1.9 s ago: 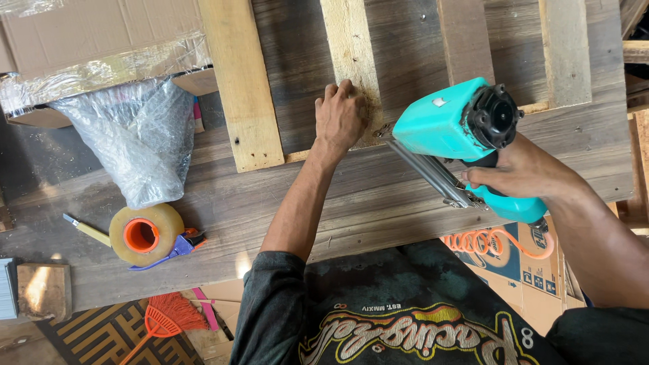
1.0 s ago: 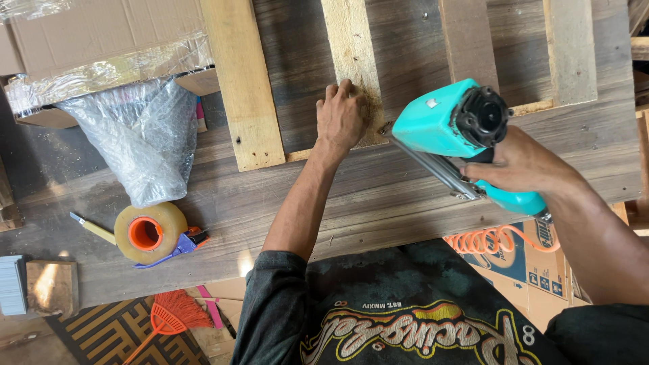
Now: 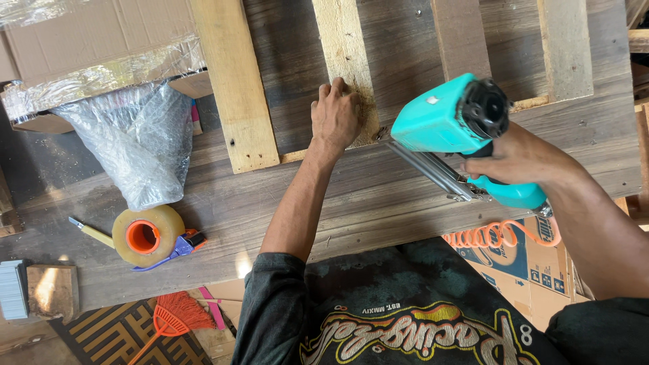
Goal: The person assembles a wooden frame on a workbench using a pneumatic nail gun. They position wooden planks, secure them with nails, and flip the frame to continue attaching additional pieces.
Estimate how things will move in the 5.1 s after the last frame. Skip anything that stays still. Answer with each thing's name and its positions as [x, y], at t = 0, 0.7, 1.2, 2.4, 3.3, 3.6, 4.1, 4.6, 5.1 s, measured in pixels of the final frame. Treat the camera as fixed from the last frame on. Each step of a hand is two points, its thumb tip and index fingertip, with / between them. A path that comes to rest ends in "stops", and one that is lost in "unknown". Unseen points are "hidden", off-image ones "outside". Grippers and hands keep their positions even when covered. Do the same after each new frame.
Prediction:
turquoise pneumatic nail gun: [459, 138] [459, 143] [477, 140] [557, 179] [537, 176] stops
slatted wooden frame: [391, 61] [391, 61] [391, 61] [391, 61] [391, 61] [396, 40] [406, 24] [423, 18] [424, 7]
left hand: [357, 116]/[356, 106] [354, 114]/[353, 106] [357, 120]/[355, 100] [509, 188]/[511, 148] [347, 140]/[324, 121] [339, 157]/[323, 150] [441, 136]/[429, 119] [410, 128]/[390, 135] [470, 104]/[440, 125]
right hand: [472, 166]/[473, 166] [472, 169]/[457, 155] [482, 167]/[474, 159] [526, 200]/[543, 168] [423, 165]/[431, 127] [381, 181]/[404, 132] [459, 108]/[490, 59] [443, 117]/[468, 81] [487, 78]/[502, 57]

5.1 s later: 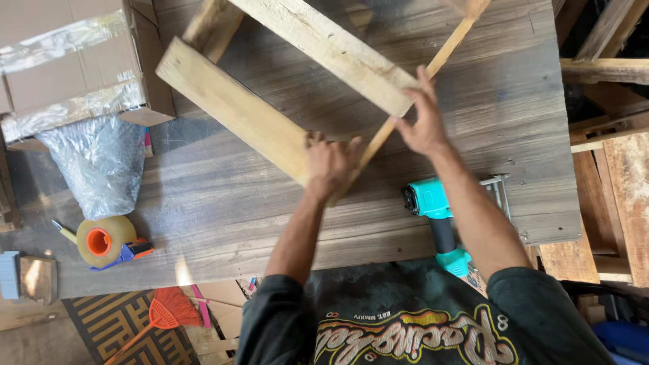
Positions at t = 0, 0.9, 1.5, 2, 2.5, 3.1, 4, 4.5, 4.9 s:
turquoise pneumatic nail gun: [448, 213] [448, 213] [448, 213] [448, 213] [448, 213] [448, 213] [448, 213] [448, 213] [467, 216]
slatted wooden frame: [330, 46] [336, 38] [361, 46] [365, 33] [341, 22] [354, 42] [315, 65] [311, 69] [311, 69]
left hand: [363, 139]/[347, 156] [331, 98]/[315, 108] [370, 125]/[350, 121] [405, 114]/[382, 125] [356, 85]/[335, 61] [367, 143]/[346, 126] [361, 162]/[342, 130] [424, 213]/[426, 175] [420, 216]/[430, 174]
right hand: [392, 113]/[403, 94] [381, 169]/[382, 132] [392, 171]/[448, 126] [431, 99]/[485, 45] [381, 133]/[408, 85] [425, 142]/[450, 95] [401, 162]/[405, 137] [427, 220]/[460, 194] [429, 240]/[459, 208]

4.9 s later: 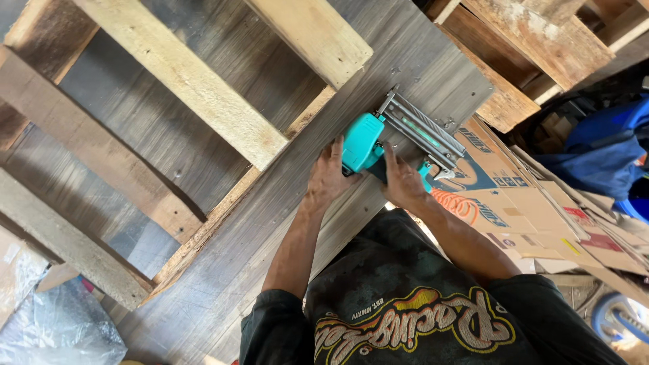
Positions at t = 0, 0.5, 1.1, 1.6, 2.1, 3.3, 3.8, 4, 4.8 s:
turquoise pneumatic nail gun: [398, 147] [405, 117] [335, 90] [337, 90] [332, 87] [318, 116] [327, 109] [329, 107] [339, 98]
left hand: [361, 177]/[341, 137] [299, 162]/[280, 130] [260, 169]/[254, 152] [293, 186]/[249, 146] [290, 192]/[244, 145] [293, 195]/[246, 144] [294, 192]/[245, 143] stops
right hand: [386, 188]/[387, 145] [419, 162]/[416, 155] [359, 126]/[384, 112] [357, 118]/[346, 98] [356, 118]/[369, 110] [340, 142]/[342, 134] [347, 138]/[349, 132] [347, 136]/[330, 125] [357, 130]/[342, 115]

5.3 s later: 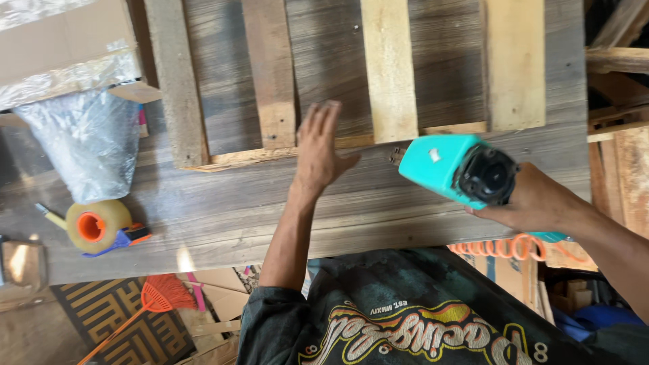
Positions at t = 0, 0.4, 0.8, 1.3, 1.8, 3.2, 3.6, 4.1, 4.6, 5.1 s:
turquoise pneumatic nail gun: [461, 177] [385, 175] [369, 153] [374, 158] [360, 158] [364, 140] [363, 139] [363, 138] [368, 135] [375, 137]
left hand: [361, 159]/[337, 103] [288, 160]/[273, 143] [292, 158]/[285, 137] [284, 144]/[280, 150] [286, 143]/[279, 149] [264, 97]/[264, 87] [280, 90]/[270, 78] [293, 109]/[287, 88] stops
right hand: [472, 210]/[477, 196] [386, 205]/[392, 187] [364, 183]/[379, 195] [366, 190]/[382, 204] [354, 189]/[370, 197] [363, 173]/[370, 159] [367, 174]/[381, 171] [369, 174]/[385, 172] [370, 173]/[393, 180] [378, 172]/[399, 182]

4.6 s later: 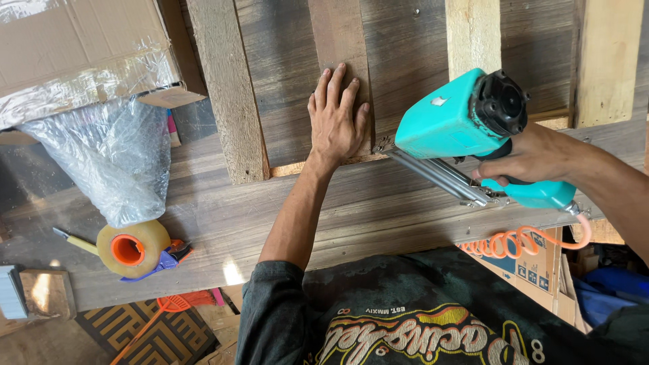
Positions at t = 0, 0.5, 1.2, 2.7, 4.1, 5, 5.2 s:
turquoise pneumatic nail gun: [469, 137] [470, 138] [455, 150] [439, 200] [568, 165] [563, 170] [563, 170]
slatted wooden frame: [406, 63] [406, 63] [406, 63] [406, 63] [502, 63] [472, 42] [463, 51]
left hand: [368, 106]/[357, 83] [367, 106]/[357, 83] [360, 107]/[359, 82] [367, 119]/[352, 87] [425, 131]/[378, 110] [304, 130]/[287, 129] [282, 107]/[283, 110]
right hand: [472, 178]/[504, 186] [475, 175]/[502, 186] [460, 189]/[473, 190] [466, 233]/[467, 217] [515, 183]/[534, 149] [390, 174]/[428, 130] [359, 192]/[397, 145]

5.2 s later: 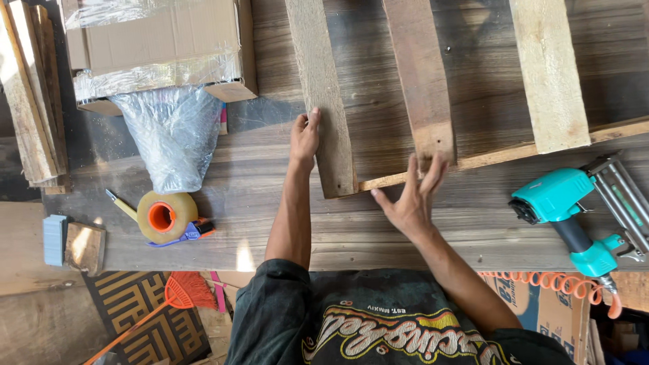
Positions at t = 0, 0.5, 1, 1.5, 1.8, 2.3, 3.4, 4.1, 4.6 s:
slatted wooden frame: [477, 71] [462, 74] [418, 52] [431, 21] outside outside outside [375, 19] [427, 29]
left hand: [317, 112]/[318, 117] [320, 121]/[323, 128] [344, 127]/[330, 124] [368, 170]/[353, 112] [395, 157]/[407, 122] [486, 140]/[483, 99] [372, 119]/[364, 111] [369, 168]/[365, 170] [390, 161]/[392, 173]
right hand: [373, 192]/[413, 154] [373, 192]/[398, 151] [423, 173]/[461, 130] [410, 197]/[432, 160] [446, 196]/[470, 162] [562, 173]/[596, 150] [488, 111]/[543, 86] [553, 118]/[573, 94] [556, 143]/[577, 124]

